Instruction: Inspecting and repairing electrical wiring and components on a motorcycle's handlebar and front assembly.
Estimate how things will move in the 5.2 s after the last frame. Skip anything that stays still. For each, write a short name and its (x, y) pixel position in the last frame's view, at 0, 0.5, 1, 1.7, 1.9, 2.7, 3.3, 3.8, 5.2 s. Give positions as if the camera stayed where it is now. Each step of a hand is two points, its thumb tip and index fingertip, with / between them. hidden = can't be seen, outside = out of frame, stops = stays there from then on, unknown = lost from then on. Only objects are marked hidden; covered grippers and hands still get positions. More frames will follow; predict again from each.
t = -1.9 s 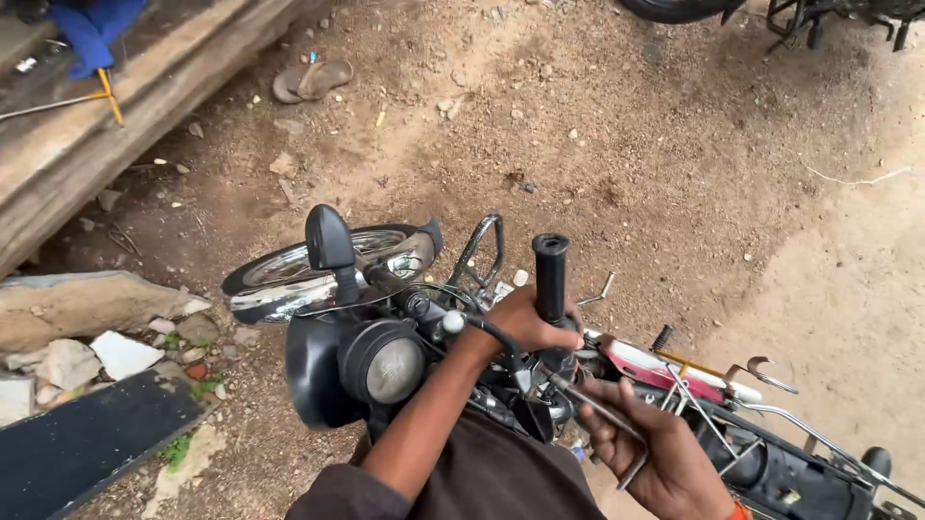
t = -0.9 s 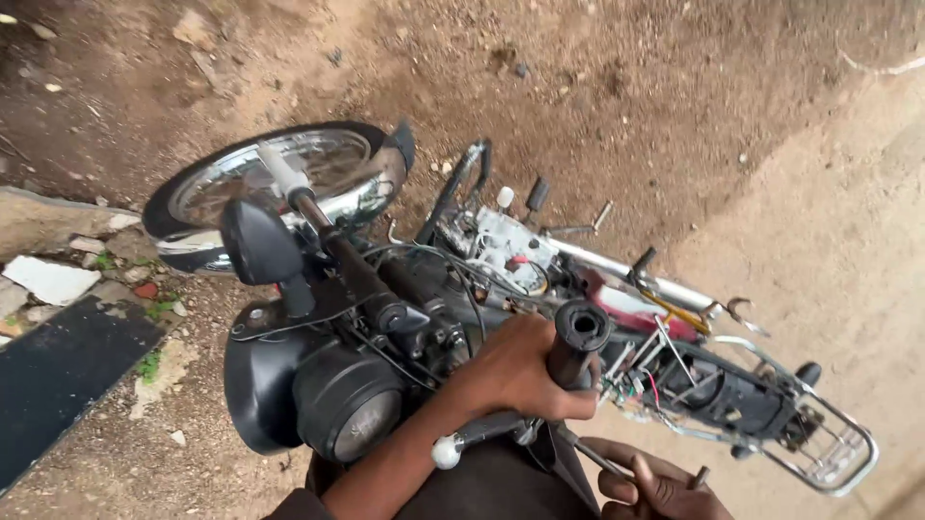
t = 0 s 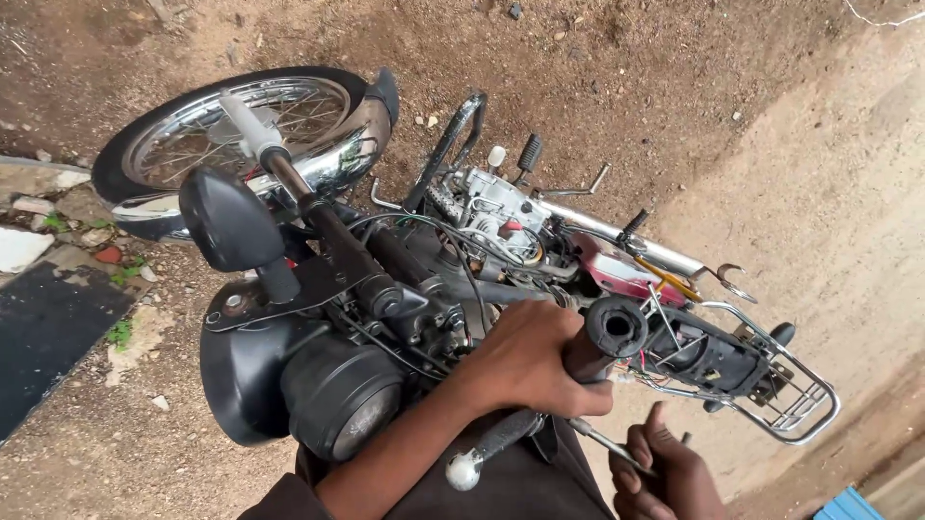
L-shaped metal socket wrench: (630, 456) (631, 471) (620, 469) (632, 464) (629, 457) (619, 467) (578, 474) (589, 498) (590, 471)
motorcycle handlebar with black grip and lever: (578, 383) (580, 379) (573, 381) (577, 374) (574, 376) (567, 397) (551, 406) (553, 410) (556, 423)
left hand: (601, 396)/(583, 367) (606, 395)/(577, 375) (596, 396)/(572, 379) (599, 395)/(592, 372) (597, 393)/(589, 366) (593, 415)/(590, 396) (581, 426)/(578, 402) (582, 435)/(583, 407) (586, 448)/(585, 421)
right hand: (660, 402)/(644, 458) (689, 439)/(667, 494) (645, 451)/(648, 474) (675, 437)/(631, 451) (667, 426)/(639, 456) (607, 466)/(612, 439) (602, 499)/(585, 471) outside/(581, 497) (602, 473)/(573, 471)

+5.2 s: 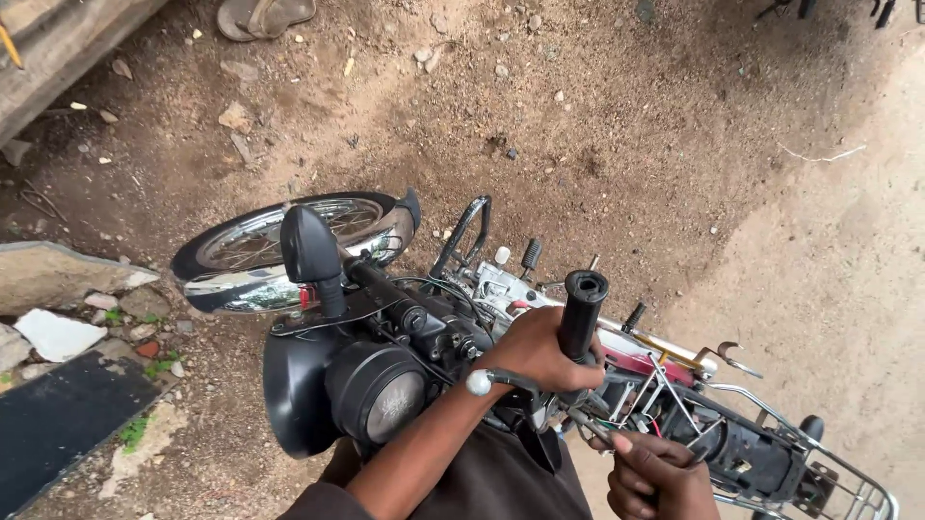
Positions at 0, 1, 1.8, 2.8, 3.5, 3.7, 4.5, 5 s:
L-shaped metal socket wrench: (613, 439) (625, 443) (620, 429) (601, 413) (610, 437) (613, 428) (611, 472) (598, 472)
motorcycle handlebar with black grip and lever: (571, 368) (579, 356) (581, 352) (580, 354) (579, 362) (577, 360) (582, 335) (586, 342)
left hand: (598, 380)/(595, 366) (603, 373)/(601, 363) (602, 360)/(596, 349) (605, 363)/(600, 353) (605, 373)/(606, 362) (604, 373)/(606, 362) (612, 345)/(609, 332) (611, 353)/(608, 344)
right hand: (623, 437)/(597, 444) (651, 449)/(623, 443) (638, 436)/(626, 439) (663, 453)/(624, 409) (623, 458)/(611, 422) (632, 440)/(610, 423) (620, 467)/(603, 473) (610, 469)/(613, 467)

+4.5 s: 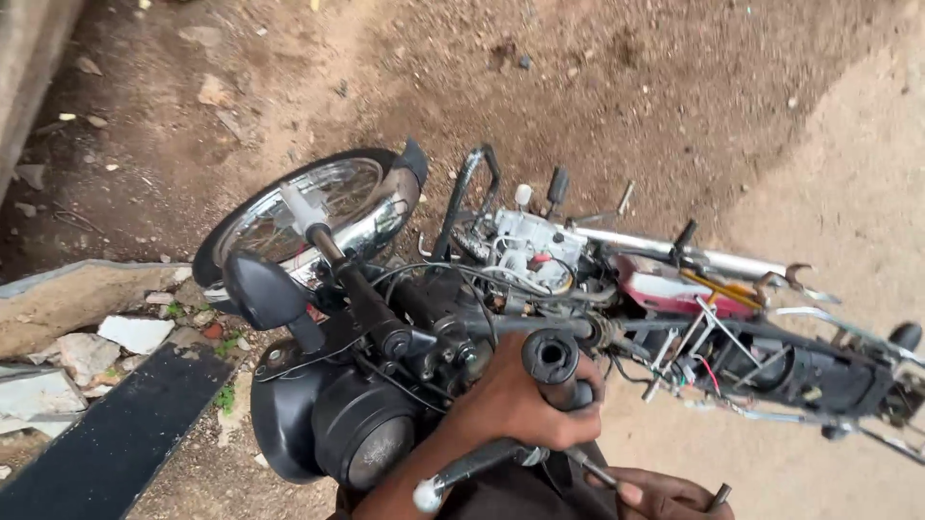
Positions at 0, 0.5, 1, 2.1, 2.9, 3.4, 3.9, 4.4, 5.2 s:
L-shaped metal socket wrench: (622, 488) (609, 484) (624, 494) (653, 495) (612, 482) (618, 480) (602, 485) (653, 487) (639, 390)
motorcycle handlebar with black grip and lever: (561, 404) (565, 411) (557, 422) (583, 422) (571, 413) (566, 408) (568, 412) (575, 375) (609, 439)
left hand: (594, 419)/(593, 397) (593, 429)/(592, 410) (587, 440)/(586, 410) (610, 439)/(610, 413) (603, 429)/(604, 402) (596, 425)/(594, 402) (595, 427)/(596, 406) (614, 378)/(601, 351) (615, 432)/(612, 405)
right hand: (630, 486)/(615, 485) (621, 483)/(626, 476) (608, 500)/(586, 465) (674, 471)/(617, 457) (618, 484)/(605, 468) (608, 481)/(595, 455) (631, 518)/(590, 480) (634, 491)/(622, 468) (651, 418)/(640, 391)

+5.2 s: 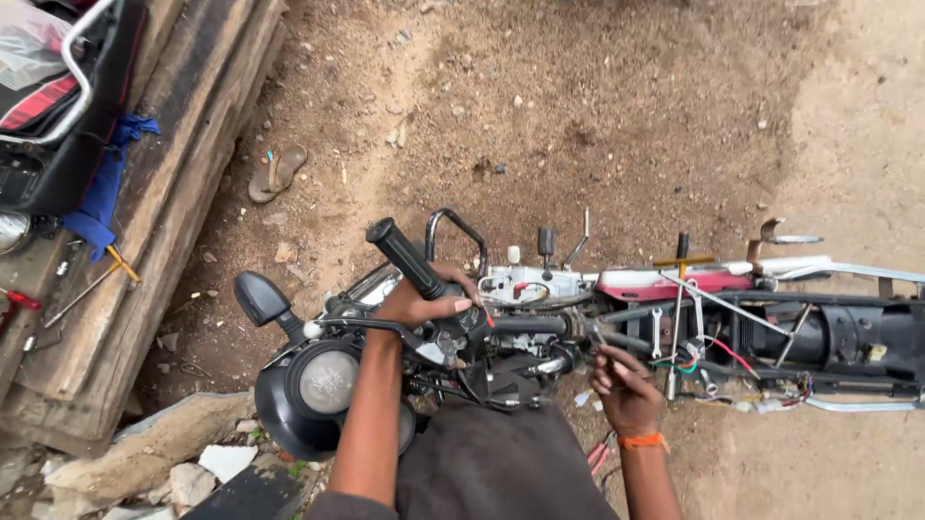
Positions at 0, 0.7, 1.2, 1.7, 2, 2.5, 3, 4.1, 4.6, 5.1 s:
L-shaped metal socket wrench: (603, 347) (631, 459) (596, 519) outside outside outside outside (518, 414) (639, 407) (631, 381)
motorcycle handlebar with black grip and lever: (451, 306) (456, 288) (411, 233) (388, 228) (377, 233) (376, 235) (437, 259) hidden hidden hidden
left hand: (464, 306)/(473, 297) (451, 273)/(462, 269) (407, 204)/(414, 211) (382, 204)/(382, 212) (366, 206)/(367, 214) (347, 216)/(352, 237) (407, 344)/(402, 319) (497, 395)/(484, 389) (471, 382)/(464, 383) (471, 377)/(464, 377)
right hand: (625, 371)/(606, 348) (624, 458)/(623, 441) (585, 517)/(580, 504) outside/(560, 516) outside outside outside/(626, 513) (521, 421)/(517, 414) (622, 404)/(624, 395) (611, 379)/(615, 375)

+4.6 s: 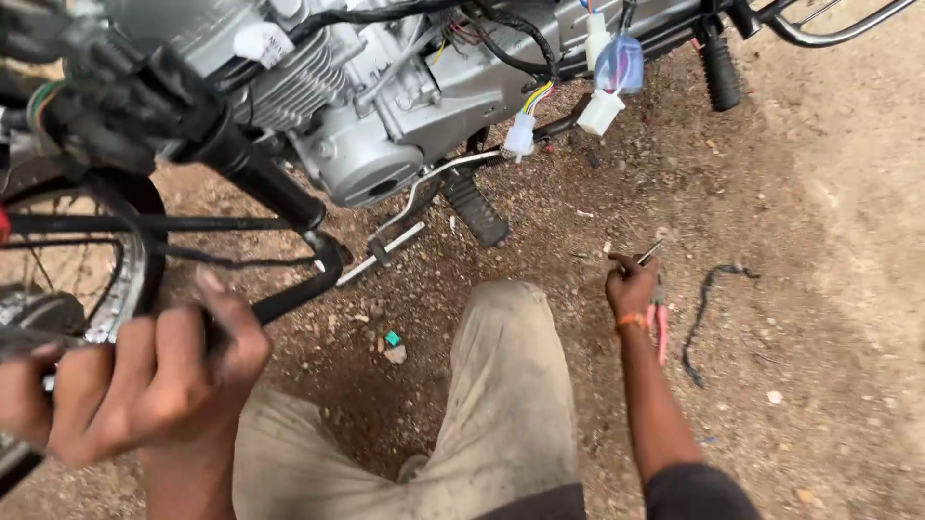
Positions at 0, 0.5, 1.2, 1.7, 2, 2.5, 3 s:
L-shaped metal socket wrench: (643, 257) (612, 235) (598, 318) (569, 337) (540, 346) (482, 357) (465, 345)
left hand: (191, 315)/(181, 334) (206, 309)/(186, 318) (554, 382)/(537, 341) (521, 386)/(513, 366) (500, 384)/(496, 357) (416, 312)/(429, 306) (437, 322)/(442, 325)
right hand: (618, 270)/(613, 253) (585, 250)/(586, 241) (543, 361)/(553, 336) (513, 380)/(523, 349) (501, 377)/(497, 357) (481, 381)/(466, 337) (480, 354)/(467, 338)

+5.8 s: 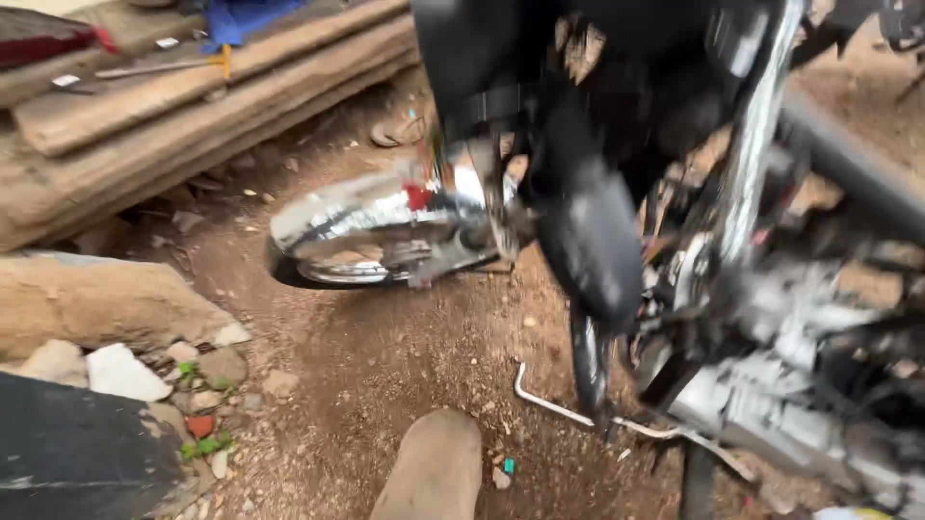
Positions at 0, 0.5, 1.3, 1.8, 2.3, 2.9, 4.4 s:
L-shaped metal socket wrench: hidden hidden (632, 422) (807, 232) (670, 451) hidden outside
motorcycle handlebar with black grip and lever: hidden outside outside (793, 12) outside outside hidden
red-handled pliers: hidden hidden outside (863, 45) outside outside hidden

